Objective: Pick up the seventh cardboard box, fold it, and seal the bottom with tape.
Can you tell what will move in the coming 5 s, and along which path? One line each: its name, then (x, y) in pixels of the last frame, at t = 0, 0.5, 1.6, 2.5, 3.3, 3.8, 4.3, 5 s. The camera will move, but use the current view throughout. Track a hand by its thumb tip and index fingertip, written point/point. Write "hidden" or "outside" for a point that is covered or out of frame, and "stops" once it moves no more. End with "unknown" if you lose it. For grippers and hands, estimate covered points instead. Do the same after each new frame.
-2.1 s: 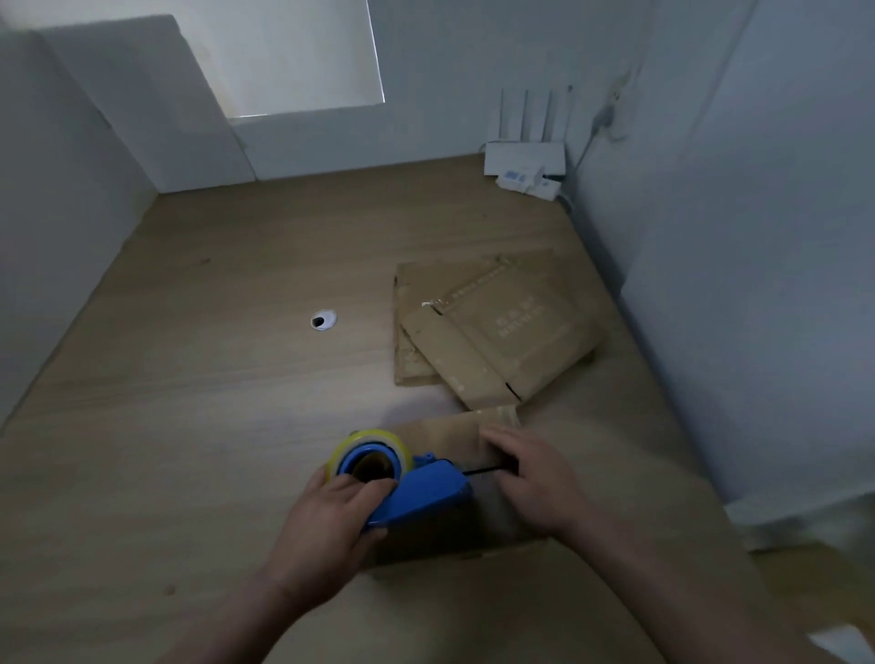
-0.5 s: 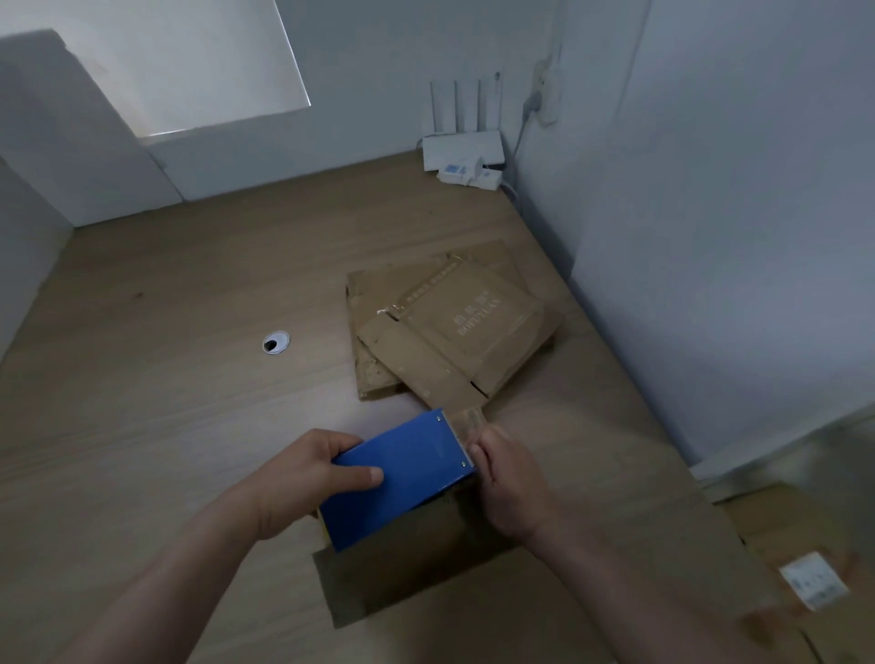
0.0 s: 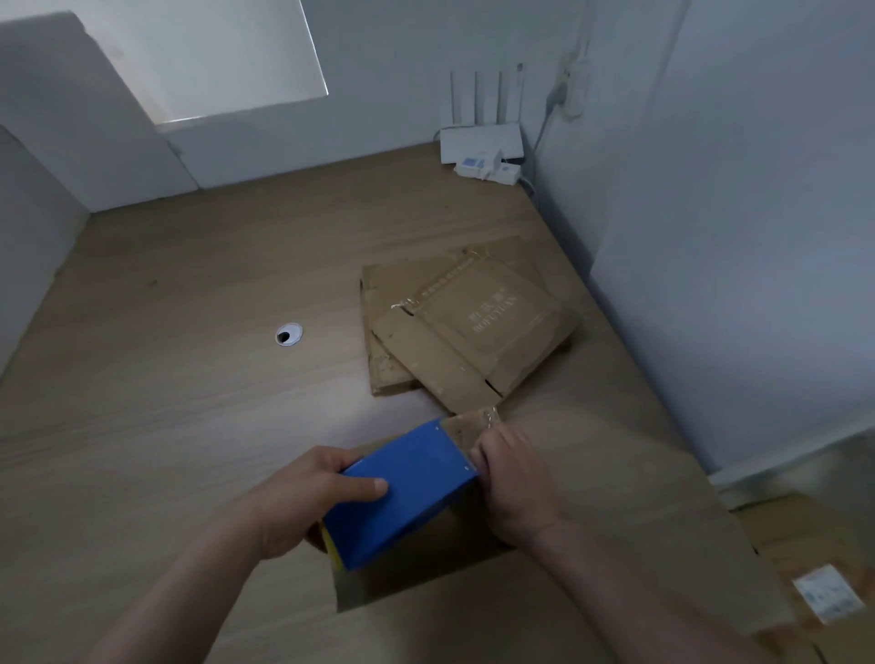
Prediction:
blue tape dispenser: (396, 493) (387, 485) (407, 483) (404, 482) (402, 481) (224, 553) (222, 561) (245, 543)
cardboard box with white labels: (421, 518) (431, 518) (426, 518) (422, 519) (424, 513) (425, 501) stops
left hand: (391, 482)/(393, 477) (386, 478)/(385, 479) (414, 468)/(403, 470) (412, 467)/(404, 466) (409, 462)/(404, 463) (210, 556)/(218, 553) (205, 561)/(219, 555) (262, 529)/(233, 534)
right hand: (470, 455)/(479, 468) (508, 423)/(509, 449) (521, 462)/(514, 486) (486, 543)/(467, 413) (470, 508)/(468, 417) stops

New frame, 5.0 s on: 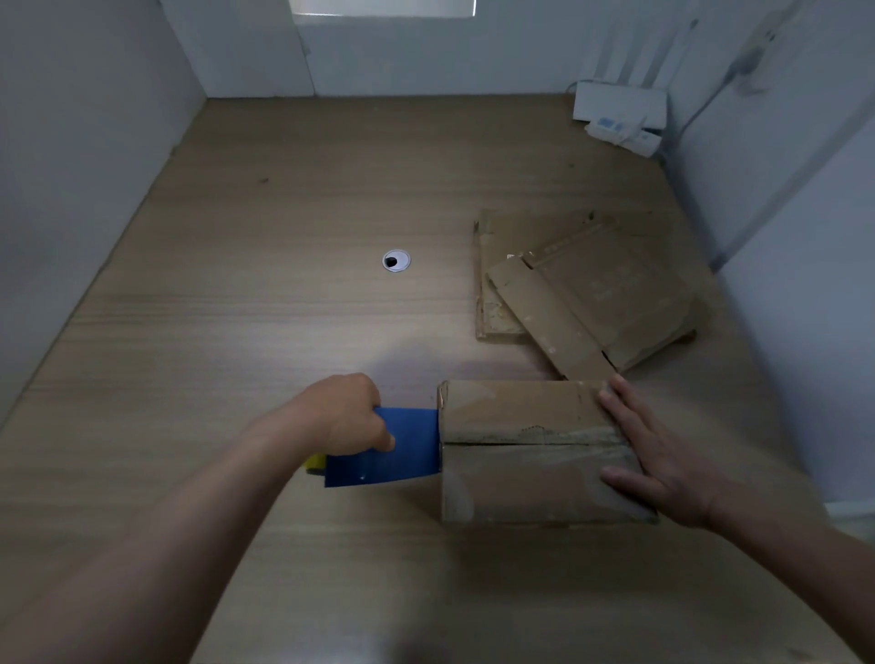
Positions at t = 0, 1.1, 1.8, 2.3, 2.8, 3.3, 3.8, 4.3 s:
blue tape dispenser: (376, 446) (340, 431) (329, 429) (407, 413) (427, 419) (409, 439) (376, 431) (342, 394)
cardboard box with white labels: (541, 452) (535, 452) (515, 487) (529, 509) (514, 487) (523, 500) stops
left hand: (393, 437)/(366, 435) (332, 428)/(315, 441) (325, 425)/(301, 441) (388, 420)/(380, 418) (411, 429)/(399, 428) (390, 454)/(371, 449) (348, 440)/(337, 433) (332, 396)/(321, 398)
right hand: (603, 471)/(602, 388) (435, 441)/(437, 402) (458, 377)/(475, 349) (479, 369)/(460, 363) (525, 604)/(493, 502) (508, 463)/(492, 424) (454, 413)/(448, 401) (567, 342)/(572, 351)

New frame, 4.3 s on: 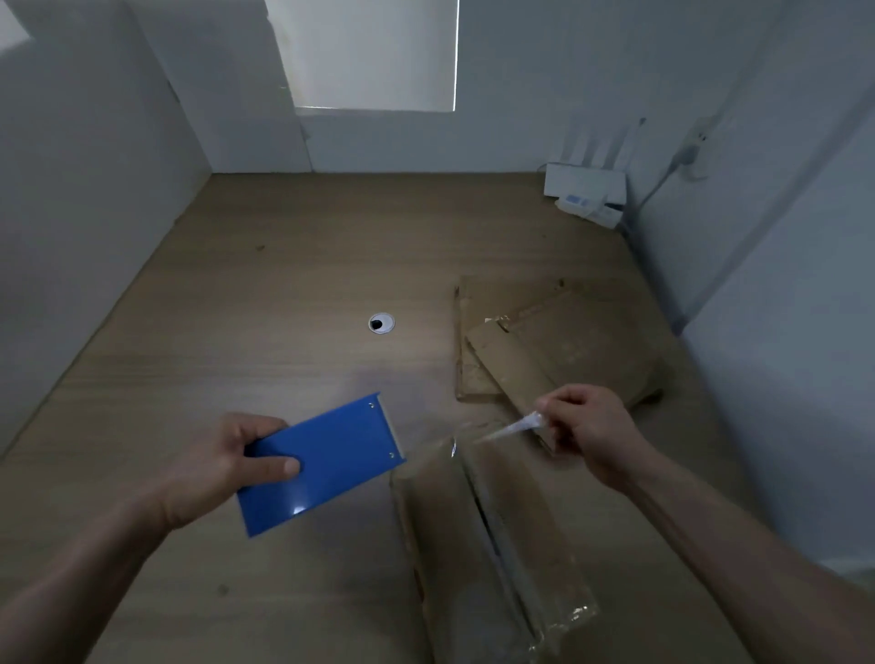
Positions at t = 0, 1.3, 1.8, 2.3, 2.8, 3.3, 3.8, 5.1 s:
blue tape dispenser: (319, 463) (317, 473) (301, 473) (321, 475) (287, 474) (254, 472) (254, 468) (272, 492)
cardboard box with white labels: (495, 545) (484, 545) (478, 544) (479, 543) (470, 542) (453, 548) (434, 517) (466, 552)
left hand: (308, 467)/(300, 465) (306, 471)/(303, 478) (293, 471)/(283, 475) (321, 470)/(305, 471) (278, 472)/(263, 481) (245, 471)/(227, 485) (245, 468)/(224, 486) (261, 498)/(248, 508)
right hand: (532, 406)/(537, 415) (462, 442)/(466, 429) (461, 443)/(468, 432) (459, 443)/(465, 431) (456, 442)/(477, 396) (370, 479)/(390, 464) (425, 448)/(447, 386) (390, 495)/(395, 453)

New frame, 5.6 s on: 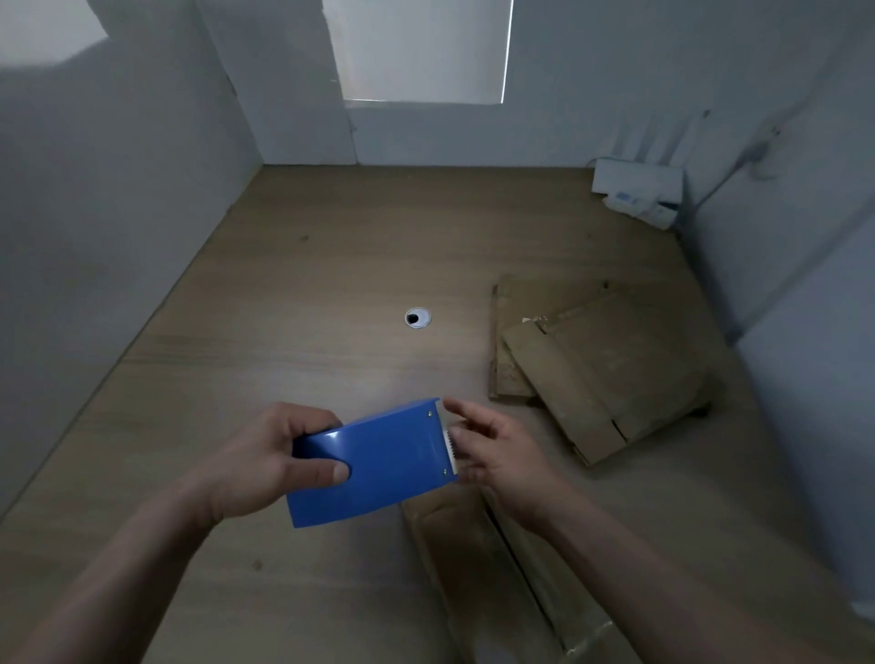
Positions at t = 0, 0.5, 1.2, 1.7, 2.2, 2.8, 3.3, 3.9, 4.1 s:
blue tape dispenser: (370, 463) (356, 458) (352, 471) (353, 475) (352, 477) (277, 526) (310, 529) (311, 491) (289, 502)
left hand: (349, 470)/(344, 466) (344, 467)/(335, 464) (342, 471)/(339, 473) (346, 471)/(341, 473) (350, 471)/(340, 475) (265, 522)/(261, 528) (313, 520)/(302, 522) (305, 501)/(289, 498) (301, 525)/(287, 524)
right hand: (448, 432)/(441, 402) (499, 412)/(500, 421) (511, 415)/(509, 421) (502, 427)/(499, 432) (463, 463)/(456, 438) stops

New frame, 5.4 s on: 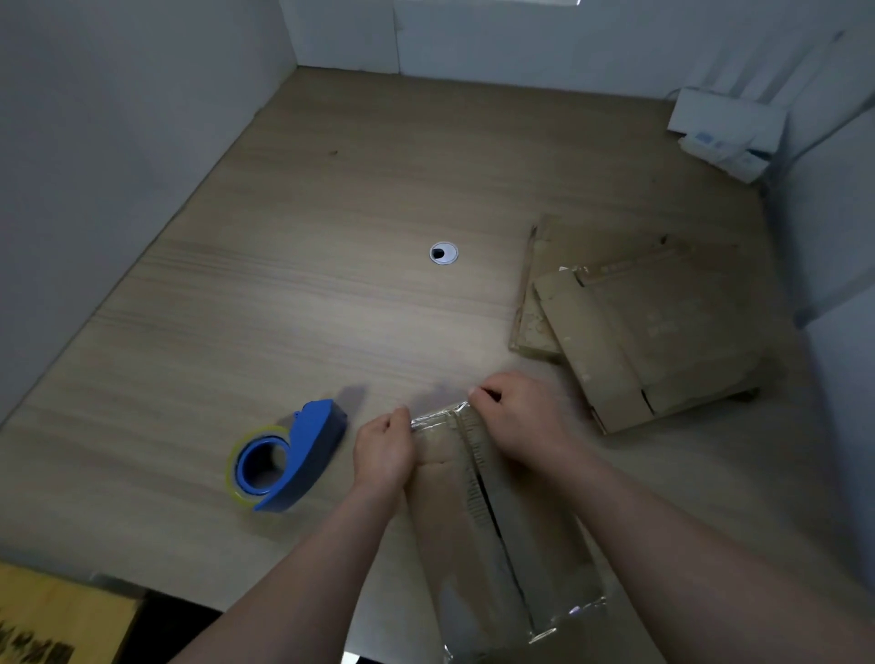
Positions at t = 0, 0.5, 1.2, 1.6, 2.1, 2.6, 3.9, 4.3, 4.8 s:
cardboard box with white labels: (498, 527) (501, 531) (450, 499) (453, 485) (456, 490) (465, 486) (490, 511) (488, 506) (479, 505)
left hand: (399, 409)/(409, 444) (478, 399)/(472, 391) (463, 547)/(434, 473) (475, 532)/(447, 460) (449, 598)/(426, 511) (435, 596)/(428, 505) (415, 494)/(443, 478) (440, 653)/(410, 490) (429, 591)/(413, 490)
right hand: (474, 387)/(484, 410) (485, 382)/(499, 410) (519, 403)/(551, 374) (532, 533)/(493, 521) (499, 548)/(545, 493) (450, 615)/(491, 508) (587, 534)/(543, 508) (525, 625)/(574, 534) outside/(562, 534)

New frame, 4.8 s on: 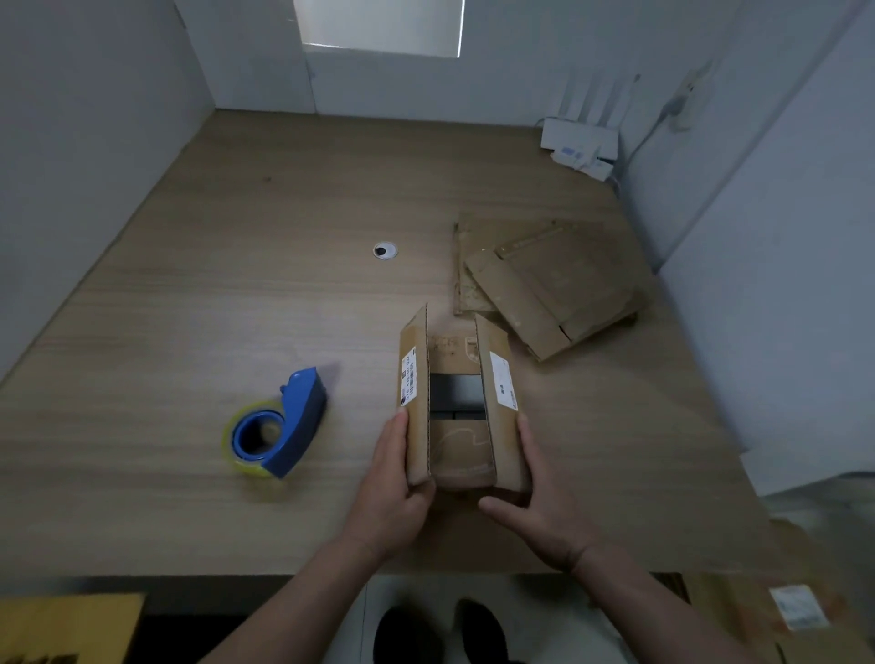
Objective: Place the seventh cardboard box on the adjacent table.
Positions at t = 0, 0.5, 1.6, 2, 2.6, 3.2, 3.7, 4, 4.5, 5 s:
cardboard box with white labels: (459, 408) (390, 390) hidden hidden hidden hidden hidden hidden hidden hidden
left hand: (433, 475)/(408, 400) (401, 493)/(327, 419) unknown
right hand: (477, 496)/(523, 407) (467, 462)/(471, 373) unknown

